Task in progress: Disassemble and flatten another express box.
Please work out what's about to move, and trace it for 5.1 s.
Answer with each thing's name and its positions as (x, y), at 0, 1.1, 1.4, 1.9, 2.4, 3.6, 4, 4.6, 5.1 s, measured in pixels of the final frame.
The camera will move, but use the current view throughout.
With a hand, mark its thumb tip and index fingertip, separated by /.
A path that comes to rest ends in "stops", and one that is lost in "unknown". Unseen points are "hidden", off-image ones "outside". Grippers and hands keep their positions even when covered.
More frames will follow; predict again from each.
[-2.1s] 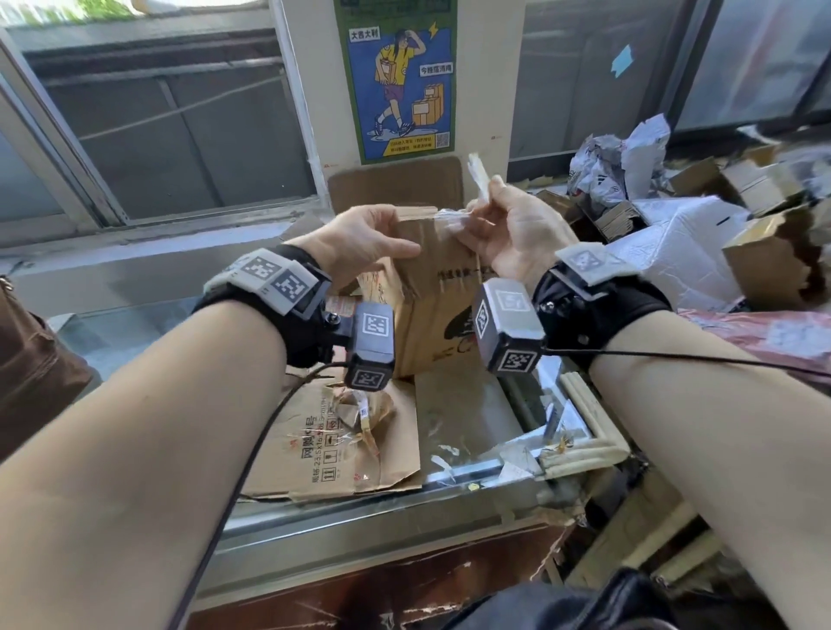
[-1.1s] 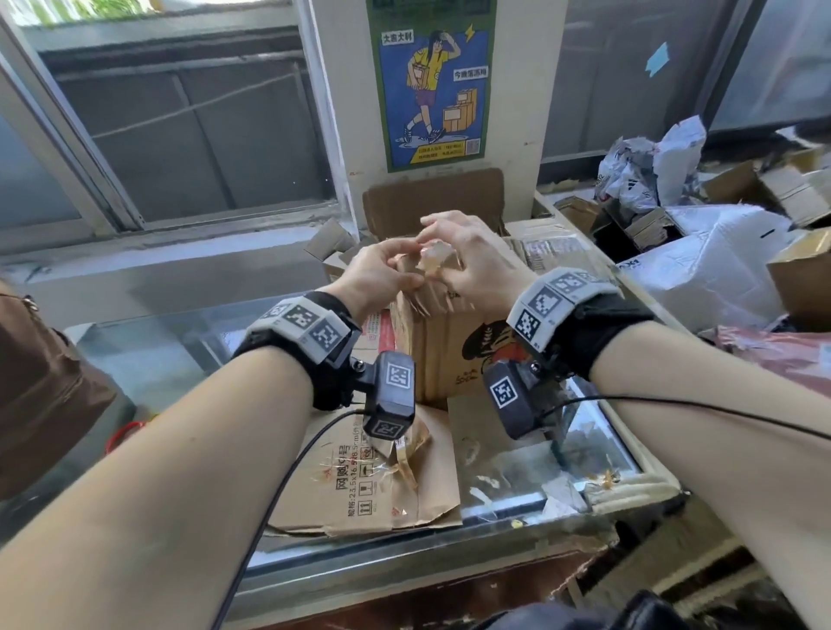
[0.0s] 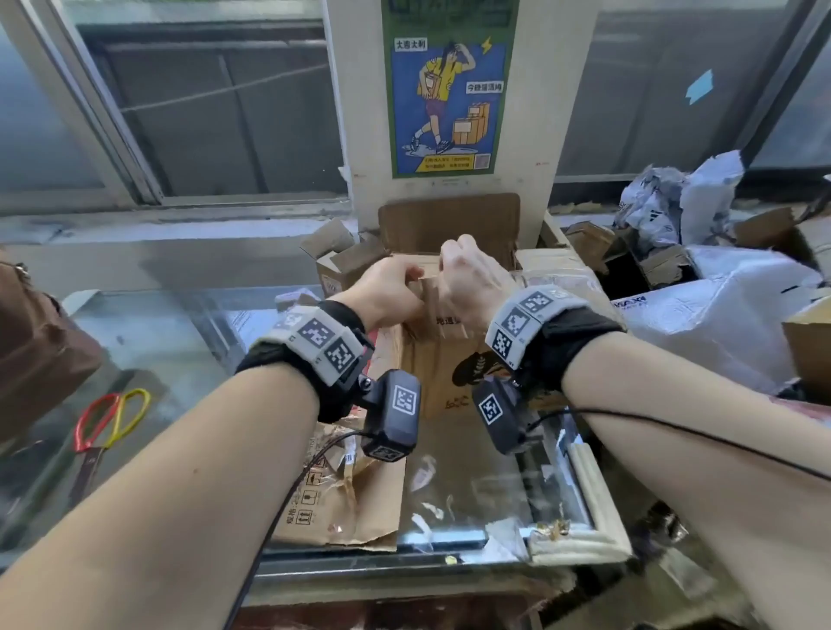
brown cardboard box with cartoon print: (454, 331) (476, 343) (471, 340) (472, 333) (477, 341) (481, 348) stops
long strip of clear packing tape: (441, 292) (447, 302) (445, 311) (462, 306) (461, 310) (475, 295) (474, 300) (489, 306) (497, 308)
left hand: (422, 294)/(425, 290) (431, 360)/(436, 283) (444, 362)/(428, 274) (446, 364)/(427, 273) (449, 372)/(444, 295) (492, 354)/(465, 287) stops
right hand: (444, 265)/(448, 267) (439, 282)/(447, 302) (439, 291)/(443, 308) (459, 282)/(475, 299) (464, 286)/(479, 306) (487, 267)/(478, 294) (496, 264)/(488, 300) (527, 262)/(508, 286) (519, 256)/(516, 275)

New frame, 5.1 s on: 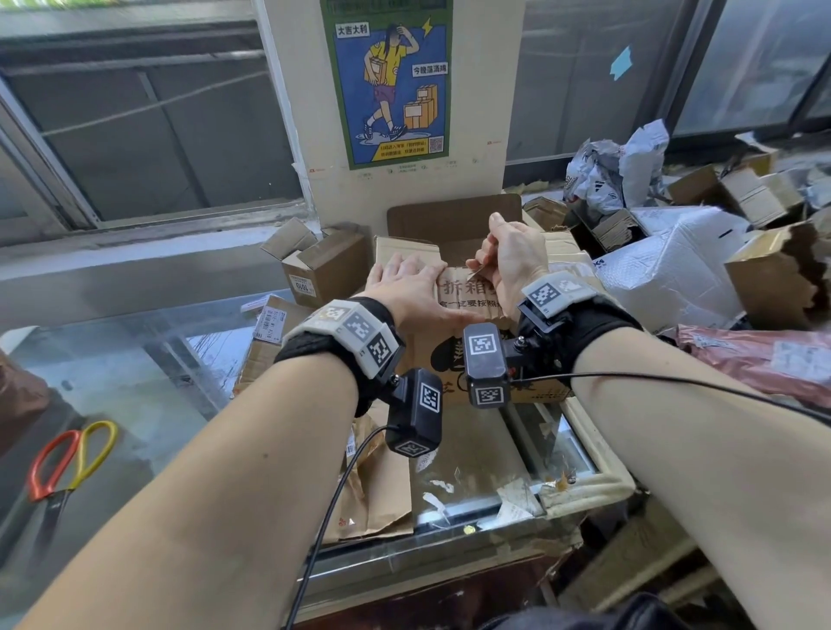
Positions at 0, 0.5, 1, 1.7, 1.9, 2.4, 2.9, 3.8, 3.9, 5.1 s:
long strip of clear packing tape: (478, 270) (493, 274) (510, 274) (511, 261) (508, 262) (508, 255) (511, 265) (517, 265) (517, 265) (531, 246)
right hand: (492, 217)/(492, 234) (502, 219)/(511, 229) (509, 228)/(518, 230) (487, 279)/(504, 227) (485, 273)/(501, 223) (492, 261)/(508, 279) (497, 246)/(504, 268) (511, 231)/(507, 259) (510, 230)/(505, 258) (527, 223)/(521, 250)

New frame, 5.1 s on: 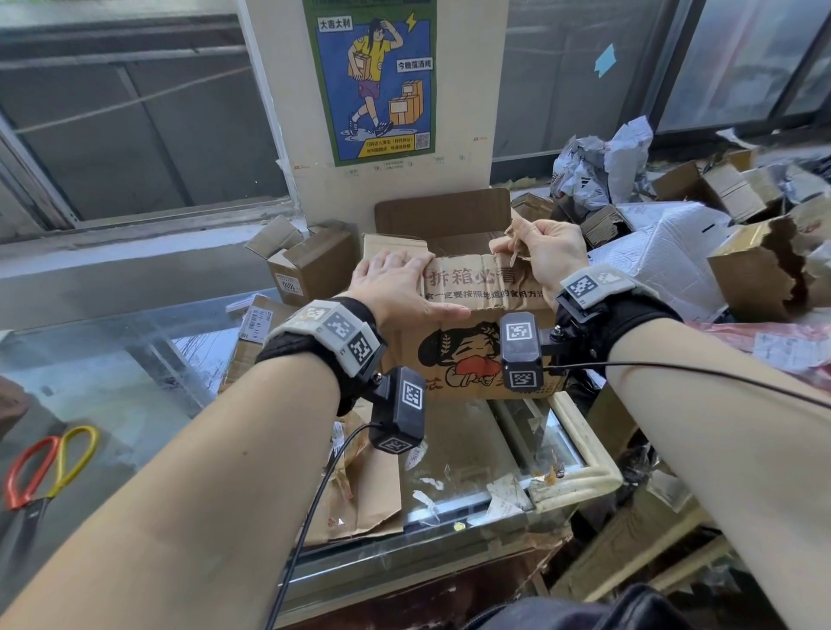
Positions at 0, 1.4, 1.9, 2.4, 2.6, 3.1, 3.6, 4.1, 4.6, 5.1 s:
brown cardboard box with cartoon print: (460, 301) (431, 304) (410, 302) stops
long strip of clear packing tape: (517, 242) (493, 252) (509, 254) (503, 238) (504, 264) (493, 272) (510, 270) (525, 284) (532, 300) (549, 314)
left hand: (467, 309)/(430, 253) (429, 350)/(433, 234) (486, 341)/(464, 263) (491, 352)/(460, 265) (492, 355)/(461, 266) (491, 357)/(460, 266) (493, 350)/(462, 263) stops
right hand: (513, 219)/(507, 246) (510, 216)/(494, 234) (528, 214)/(512, 235) (478, 268)/(492, 247) (487, 293)/(503, 269) (487, 281)/(497, 306) (502, 258)/(498, 284) (541, 259)/(561, 283) (563, 272)/(549, 290) (576, 288)/(573, 315)

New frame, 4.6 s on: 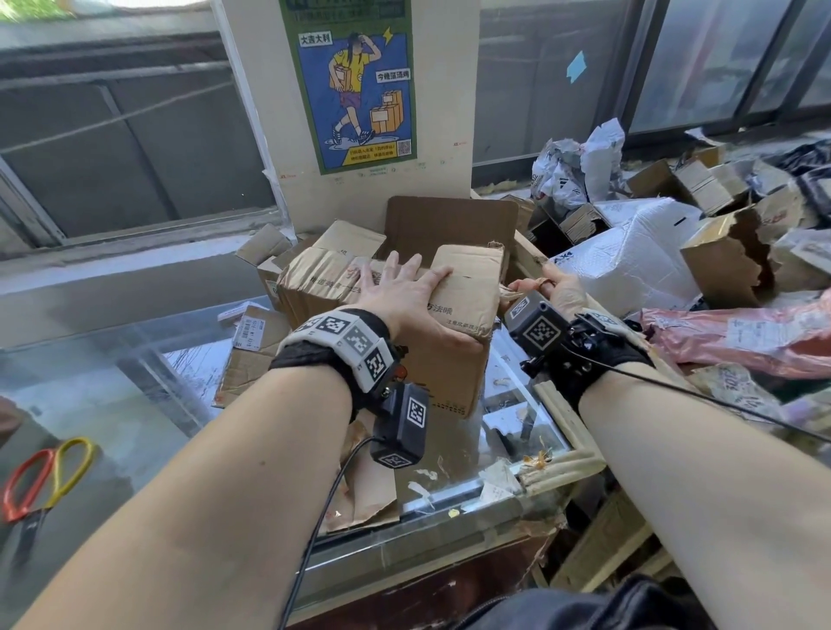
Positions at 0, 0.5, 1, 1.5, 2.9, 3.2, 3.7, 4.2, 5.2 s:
brown cardboard box with cartoon print: (400, 301) (400, 302) (404, 300) (401, 293) (401, 281) (403, 291) (401, 306) (380, 313) (401, 267)
long strip of clear packing tape: (513, 294) (529, 306) (521, 317) (538, 296) (609, 263) (605, 164) hidden hidden hidden
left hand: (477, 344)/(450, 264) (479, 341)/(445, 262) (481, 340)/(446, 262) (554, 329)/(561, 233) (510, 258)/(473, 208) (485, 262)/(459, 254) (470, 337)/(462, 252) (435, 297)/(427, 279) (347, 239)/(279, 234)
right hand: (541, 265)/(528, 282) (554, 280)/(551, 305) (546, 360)/(532, 352) (548, 337)/(523, 283) (572, 292)/(563, 290) (557, 234)/(547, 222) (486, 287)/(455, 275) (470, 327)/(415, 248) (479, 215)/(441, 178)

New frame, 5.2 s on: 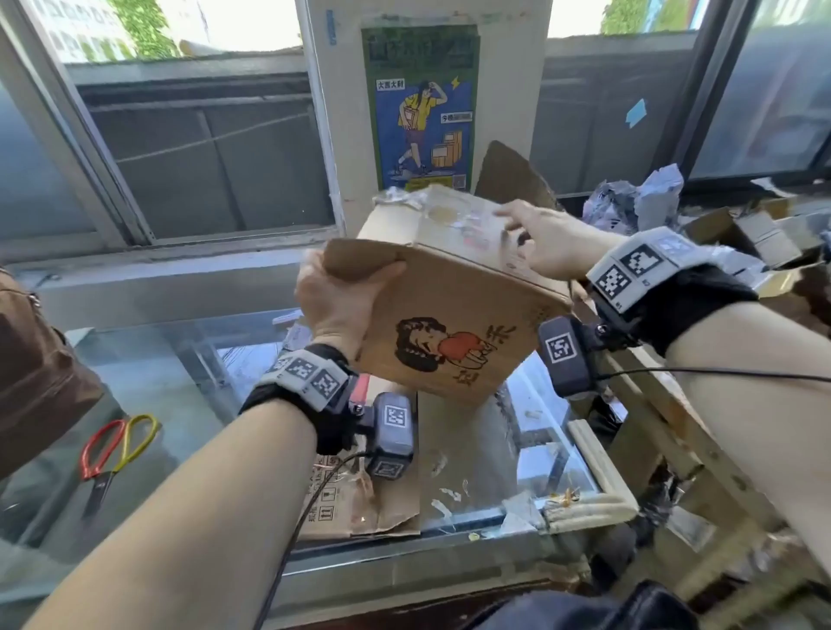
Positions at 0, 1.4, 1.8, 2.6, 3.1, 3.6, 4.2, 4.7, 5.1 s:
small white label with tape: (510, 249) (493, 255) (494, 261) (497, 268) (487, 262) (492, 269) (487, 265) stops
left hand: (402, 263)/(343, 253) (503, 273)/(471, 238) (500, 282)/(477, 245) (502, 289)/(478, 252) (501, 285)/(468, 250) (504, 289)/(478, 253) (502, 286)/(470, 255) stops
right hand: (526, 251)/(493, 215) (516, 243)/(524, 259) (511, 254)/(518, 260) (506, 269)/(518, 269) (493, 268)/(505, 266) (494, 265)/(510, 275) (486, 256)/(498, 267) (484, 266)/(489, 266) (487, 266)/(487, 266)

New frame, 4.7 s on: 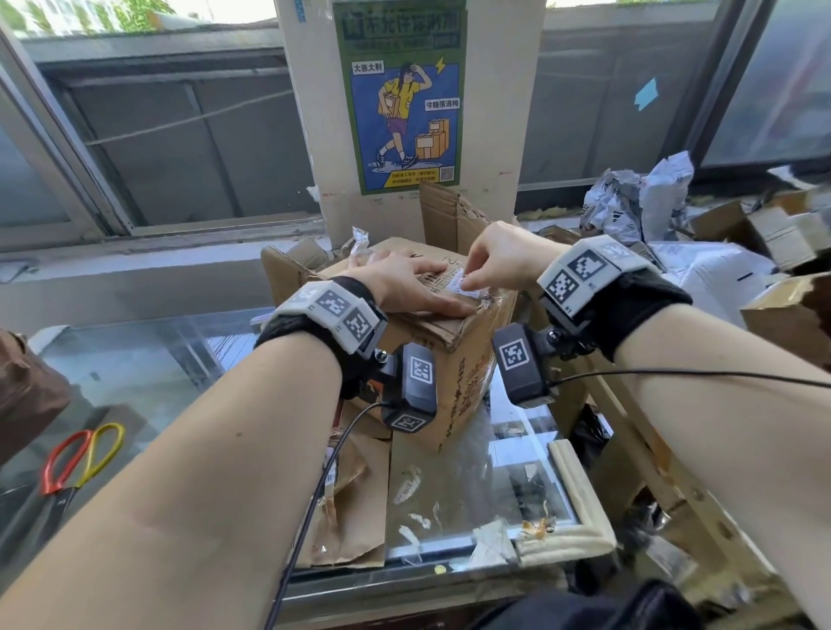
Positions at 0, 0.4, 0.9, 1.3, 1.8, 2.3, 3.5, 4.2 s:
brown cardboard box with cartoon print: (415, 321) (413, 321) (415, 321) (416, 321) (415, 320) (414, 311) (415, 308) (413, 304)
small white label with tape: (464, 283) (457, 281) (461, 280) (462, 278) (472, 277) (502, 265) (499, 288) (507, 297)
left hand: (471, 311)/(446, 266) (469, 309)/(442, 264) (467, 309)/(446, 263) (468, 309)/(448, 262) (467, 306)/(446, 265) (504, 287)/(491, 276) (496, 307)/(493, 286) (496, 305)/(493, 289)
right hand: (458, 283)/(465, 282) (459, 285)/(460, 285) (474, 277)/(474, 278) (476, 271)/(474, 276) (492, 259)/(492, 262) (506, 266)/(503, 257) (495, 284)/(487, 291) (506, 290)/(492, 294)

